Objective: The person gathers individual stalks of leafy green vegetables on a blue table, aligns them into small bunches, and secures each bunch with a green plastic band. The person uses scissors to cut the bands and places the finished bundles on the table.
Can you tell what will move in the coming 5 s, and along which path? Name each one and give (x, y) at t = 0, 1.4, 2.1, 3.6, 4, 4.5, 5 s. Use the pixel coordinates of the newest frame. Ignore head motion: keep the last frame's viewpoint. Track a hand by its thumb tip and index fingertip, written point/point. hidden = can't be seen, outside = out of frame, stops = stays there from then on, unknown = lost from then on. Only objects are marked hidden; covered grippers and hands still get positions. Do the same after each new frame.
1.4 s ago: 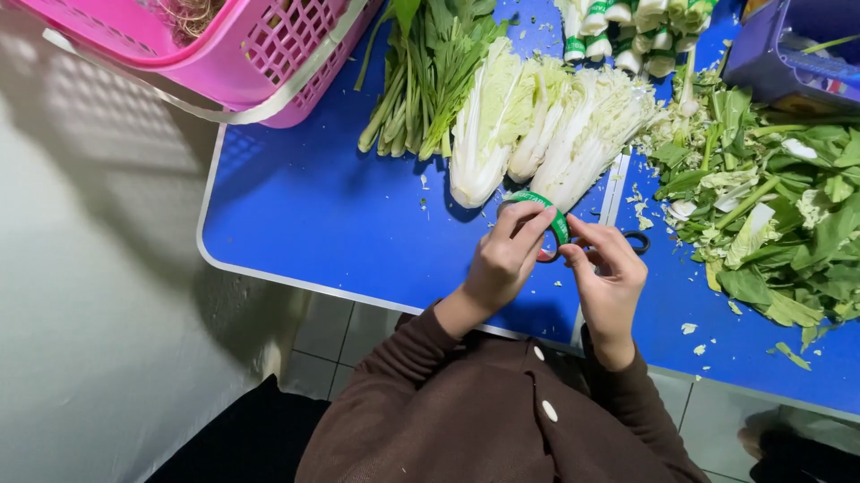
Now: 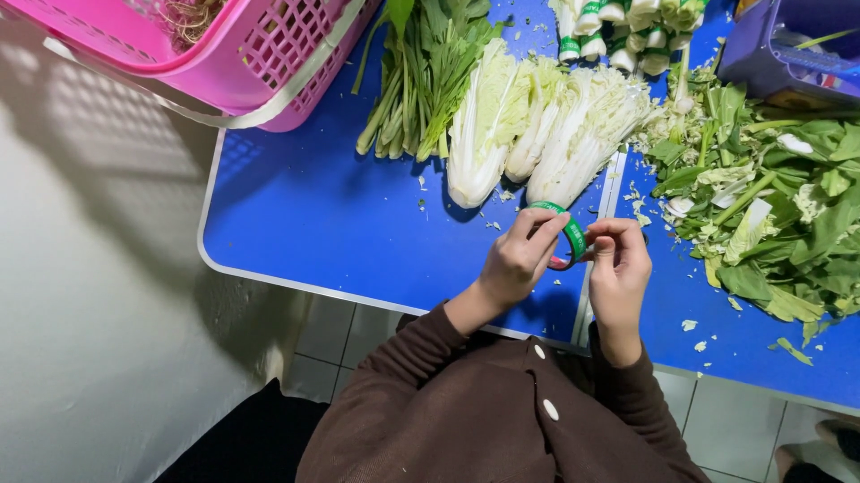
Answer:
roll of green tape: (556, 236) (558, 230) (553, 229) (617, 250) (604, 243) (591, 236) (591, 236)
small bunch of leafy green stalks: hidden hidden hidden hidden hidden (425, 109) (573, 196)
left hand: (555, 228)/(566, 216) (558, 230)/(569, 217) (554, 225)/(564, 215) (432, 166)/(418, 155) (410, 162)/(397, 153) (415, 150)/(404, 148) (540, 258)/(547, 254)
right hand: (605, 230)/(592, 232) (587, 230)/(579, 241) (579, 229)/(582, 234) (587, 234)/(572, 235) (559, 236)/(554, 228) (552, 231)/(550, 213) (563, 260)/(591, 249)

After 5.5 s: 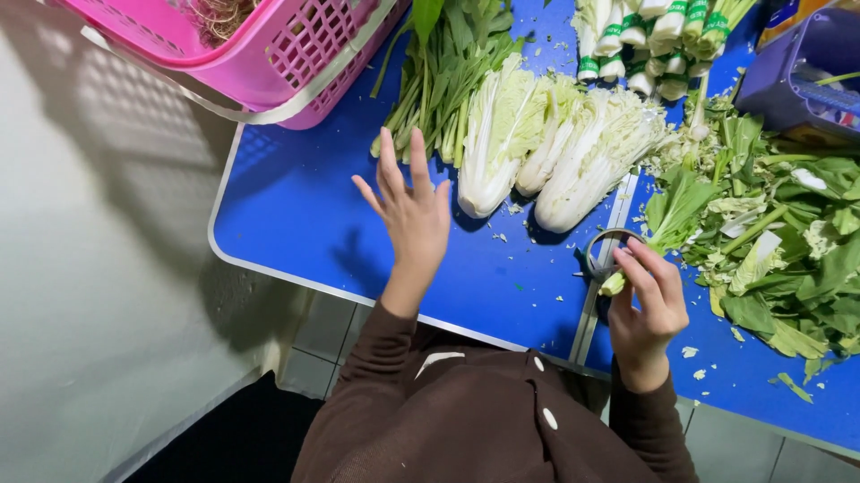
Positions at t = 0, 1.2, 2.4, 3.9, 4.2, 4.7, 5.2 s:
small bunch of leafy green stalks: (654, 235) (581, 303) (607, 279) (568, 283) (544, 262) (556, 246) (663, 308)
left hand: (443, 181)/(415, 131) (582, 313)/(578, 290) (602, 293)/(599, 255) (571, 277)/(567, 268) (535, 267)/(537, 263) (545, 275)/(554, 261) (388, 147)/(394, 117)
right hand: (636, 260)/(615, 248) (563, 307)/(583, 291) (599, 268)/(607, 266) (566, 273)/(568, 260) (527, 261)/(531, 236) (560, 235)/(555, 240) (678, 302)/(676, 296)

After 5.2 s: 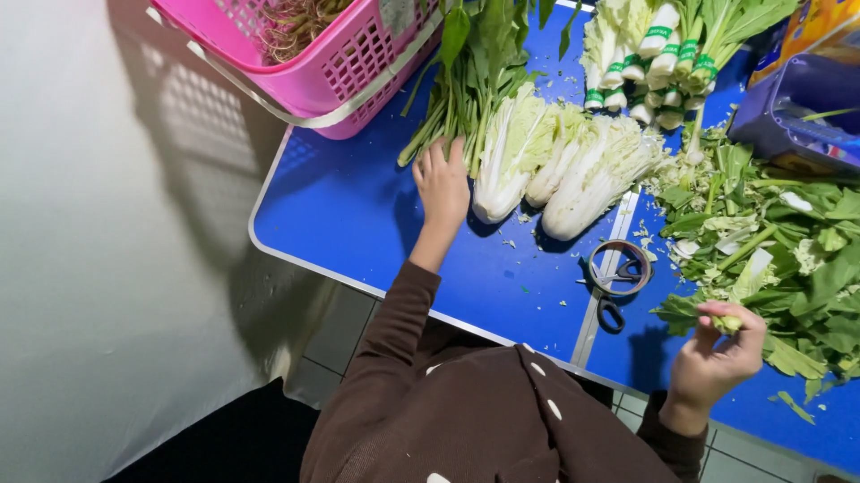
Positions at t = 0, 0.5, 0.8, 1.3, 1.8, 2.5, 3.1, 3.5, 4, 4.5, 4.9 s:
small bunch of leafy green stalks: (701, 318) (652, 316) (652, 313) (646, 315) (641, 318) (609, 295) (623, 295) (621, 289) (626, 299) (633, 300) (638, 296)
left hand: (451, 165)/(460, 139) (442, 170)/(462, 146) (440, 152)/(455, 146) (464, 139)/(470, 141) (481, 128)/(477, 131) (604, 277)/(611, 274) (625, 294)/(626, 288) (616, 295)/(614, 292) (614, 307)/(614, 306) (460, 161)/(441, 148) (438, 172)/(427, 167)
right hand: (715, 313)/(715, 306) (663, 318)/(657, 311) (658, 311)/(659, 307) (648, 310)/(653, 313) (642, 311)/(650, 311) (607, 288)/(608, 289) (627, 283)/(629, 273) (613, 290)/(629, 250) (625, 291)/(614, 281) (639, 303)/(639, 286) (645, 305)/(646, 283)

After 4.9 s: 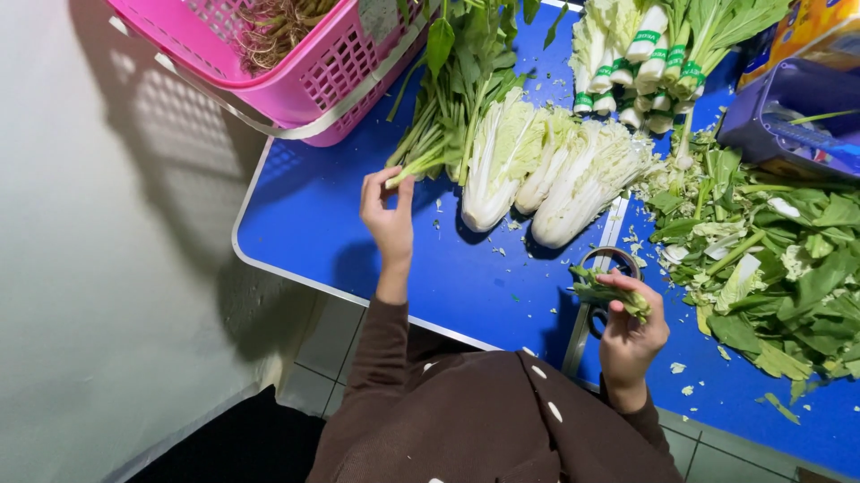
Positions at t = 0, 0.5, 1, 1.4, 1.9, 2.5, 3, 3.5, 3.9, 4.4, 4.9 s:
small bunch of leafy green stalks: (609, 293) (578, 300) (582, 297) (581, 291) (584, 289) (573, 288) (546, 281) (550, 298) (531, 313) (510, 272) (511, 274)
left hand: (410, 175)/(399, 170) (572, 297)/(555, 284) (577, 297)/(579, 283) (577, 295)/(572, 286) (592, 323)/(574, 247) (575, 298)/(573, 318) (589, 295)/(579, 284) (578, 312)/(565, 314) (558, 297)/(564, 338) (540, 245)/(540, 264) (549, 259)/(537, 271)
right hand: (615, 301)/(617, 279) (559, 290)/(561, 272) (575, 294)/(585, 261) (566, 290)/(577, 263) (580, 291)/(586, 282) (562, 297)/(560, 274) (607, 290)/(605, 251) (601, 297)/(581, 290) (577, 308)/(562, 295) (633, 258)/(636, 239) (578, 276)/(588, 261)

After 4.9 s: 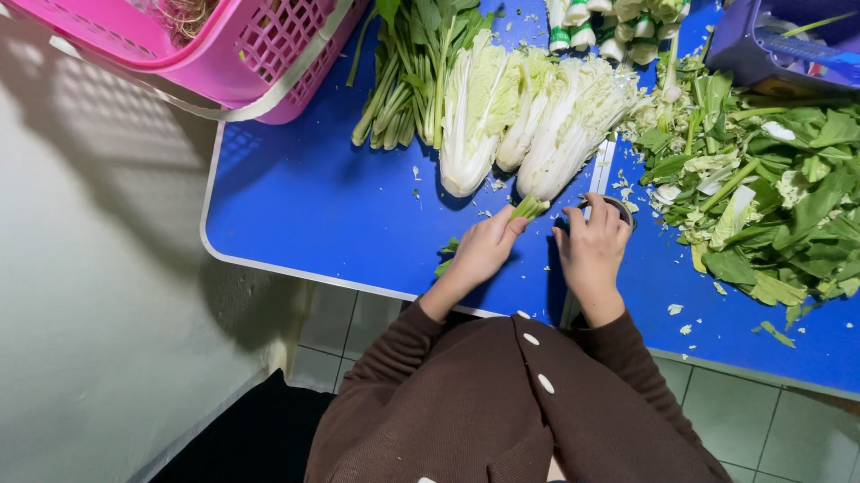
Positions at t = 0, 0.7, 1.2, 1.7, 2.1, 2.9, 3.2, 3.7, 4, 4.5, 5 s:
roll of green tape: (606, 220) (598, 217) (589, 232) (560, 252) (565, 261) (564, 267) (556, 275) (559, 271) (554, 271) (547, 271) (558, 266)
small bunch of leafy green stalks: (489, 237) (489, 238) (486, 230) (507, 242) (515, 243) (506, 237) (509, 244) (525, 244) (527, 248) (524, 247) (510, 242)
left hand: (526, 218)/(516, 231) (526, 220)/(513, 233) (523, 212)/(511, 223) (549, 237)/(550, 228) (552, 238)/(541, 242) (557, 236)/(541, 227) (556, 239)/(541, 236) (553, 260)/(566, 220) (546, 257)/(561, 228) (544, 254)/(548, 240) (531, 228)/(535, 221)
right hand: (560, 230)/(569, 214) (580, 219)/(586, 220) (600, 234)/(607, 233) (559, 251)/(563, 251) (575, 255)/(577, 256) (583, 247)/(579, 261) (565, 248)/(567, 261) (568, 245)/(565, 261) (560, 248)/(559, 262) (562, 247)/(559, 258) (581, 232)/(585, 241)

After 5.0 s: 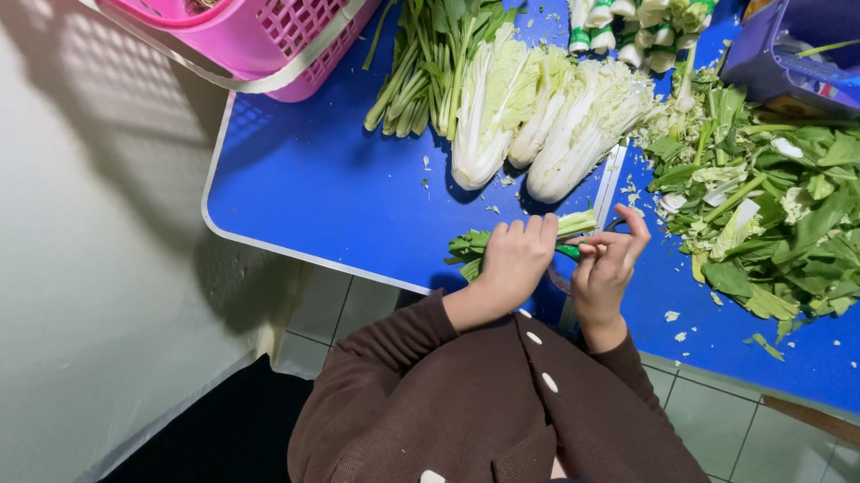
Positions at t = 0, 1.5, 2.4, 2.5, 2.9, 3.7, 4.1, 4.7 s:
roll of green tape: (566, 267) (563, 273) (580, 272) (579, 261) (558, 224) (583, 231) (590, 221) (584, 222)
small bunch of leafy green stalks: (519, 240) (523, 242) (541, 246) (535, 236) (511, 217) (532, 230) (533, 254) (547, 267)
left hand: (541, 228)/(546, 220) (558, 231)/(561, 225) (570, 241)/(588, 232) (561, 230)/(579, 218) (533, 209)/(555, 188) (543, 230)/(550, 205) (557, 251)/(566, 226) (563, 249)/(585, 223)
right hand: (592, 235)/(594, 244) (589, 225)/(588, 229) (622, 238)/(644, 204) (609, 244)/(646, 203) (564, 246)/(582, 222) (573, 251)/(569, 232) (589, 248)/(586, 232) (590, 253)/(610, 214)

